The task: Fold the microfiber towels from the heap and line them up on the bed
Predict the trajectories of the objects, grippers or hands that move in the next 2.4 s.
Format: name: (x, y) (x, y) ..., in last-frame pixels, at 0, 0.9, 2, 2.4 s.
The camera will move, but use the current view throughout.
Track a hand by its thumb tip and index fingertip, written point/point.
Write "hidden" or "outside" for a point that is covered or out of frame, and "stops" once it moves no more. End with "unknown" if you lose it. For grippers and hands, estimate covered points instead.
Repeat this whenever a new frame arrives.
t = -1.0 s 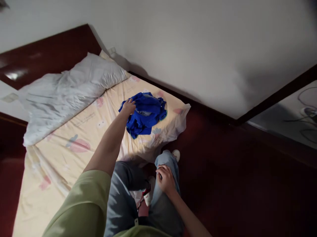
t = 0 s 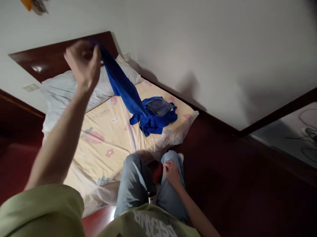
blue microfiber towel: (139, 99) (96, 193) (102, 174) (94, 177)
right hand: (165, 164)/(163, 168) (96, 200)/(89, 200) (133, 162)/(125, 160) (136, 154)/(135, 152)

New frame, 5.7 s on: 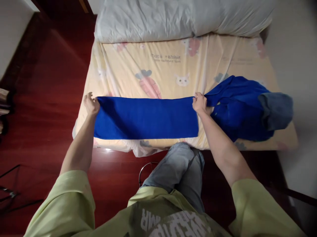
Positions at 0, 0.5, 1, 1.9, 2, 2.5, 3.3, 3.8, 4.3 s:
left hand: (99, 98)/(94, 93) (112, 108)/(106, 101) (114, 116)/(109, 109) (110, 129)/(104, 121) (114, 133)/(107, 124) (146, 153)/(145, 151) (149, 139)/(150, 136) (151, 137)/(153, 142) unknown
right hand: (191, 98)/(194, 91) (181, 109)/(185, 102) (183, 116)/(186, 107) (190, 129)/(192, 121) (189, 131)/(192, 123) (169, 168)/(162, 160) (169, 162)/(163, 159) (153, 104)/(150, 100) (148, 99)/(147, 98)

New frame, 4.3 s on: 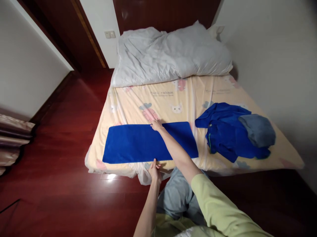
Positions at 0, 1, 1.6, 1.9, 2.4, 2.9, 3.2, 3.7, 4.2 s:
blue microfiber towel: (150, 142) (133, 141) (153, 141) (155, 146) (168, 174) (158, 170) (155, 128) (155, 141) (156, 142)
right hand: (151, 125)/(150, 124) (167, 110)/(167, 103) (211, 118)/(203, 104) (212, 124)/(207, 110) (238, 160)/(229, 140) (200, 142)/(199, 132) (206, 119)/(207, 106) (173, 156)/(174, 151) (175, 156)/(176, 155)

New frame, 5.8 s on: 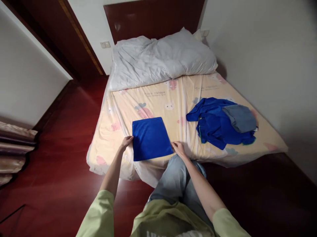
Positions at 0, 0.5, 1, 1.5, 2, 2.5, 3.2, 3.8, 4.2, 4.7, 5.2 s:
left hand: (135, 136)/(134, 138) (136, 123)/(135, 123) (134, 120)/(132, 121) (135, 120)/(133, 121) (135, 119)/(134, 120) (135, 118)/(132, 118) (144, 143)/(144, 136) (135, 155)/(137, 149) (133, 151)/(136, 148) (132, 148)/(133, 147) (131, 147)/(133, 148)
right hand: (171, 142)/(171, 146) (161, 121)/(161, 124) (161, 118)/(162, 121) (161, 117)/(163, 118) (160, 117)/(163, 118) (161, 116)/(163, 117) (158, 138)/(157, 131) (167, 152)/(160, 146) (170, 150)/(162, 144) (170, 145)/(166, 143) (168, 141)/(168, 145)

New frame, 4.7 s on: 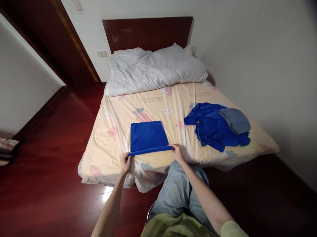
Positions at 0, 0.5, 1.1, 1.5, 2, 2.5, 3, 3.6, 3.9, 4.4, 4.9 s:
right hand: (170, 150)/(167, 147) (168, 145)/(169, 150) (168, 147)/(169, 148) (168, 147)/(170, 148) (172, 146)/(172, 143) (168, 152)/(164, 146) (172, 151)/(164, 144) (170, 147)/(167, 145) (168, 146)/(167, 148) (171, 145)/(170, 142) (168, 151)/(164, 146)

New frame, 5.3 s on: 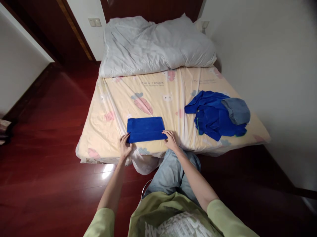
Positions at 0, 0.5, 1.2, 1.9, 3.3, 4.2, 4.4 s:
blue microfiber towel: (146, 130) (146, 129) (146, 134) stops
left hand: (131, 142)/(130, 134) (130, 139)/(130, 135) (127, 138)/(126, 136) (128, 139)/(128, 134) (127, 139)/(127, 138) (127, 138)/(125, 134) (136, 140)/(138, 134)
right hand: (166, 140)/(161, 132) (166, 137)/(162, 131) (166, 133)/(166, 130) (164, 135)/(163, 129) (166, 133)/(165, 129) (166, 134)/(165, 130) (164, 138)/(160, 134)

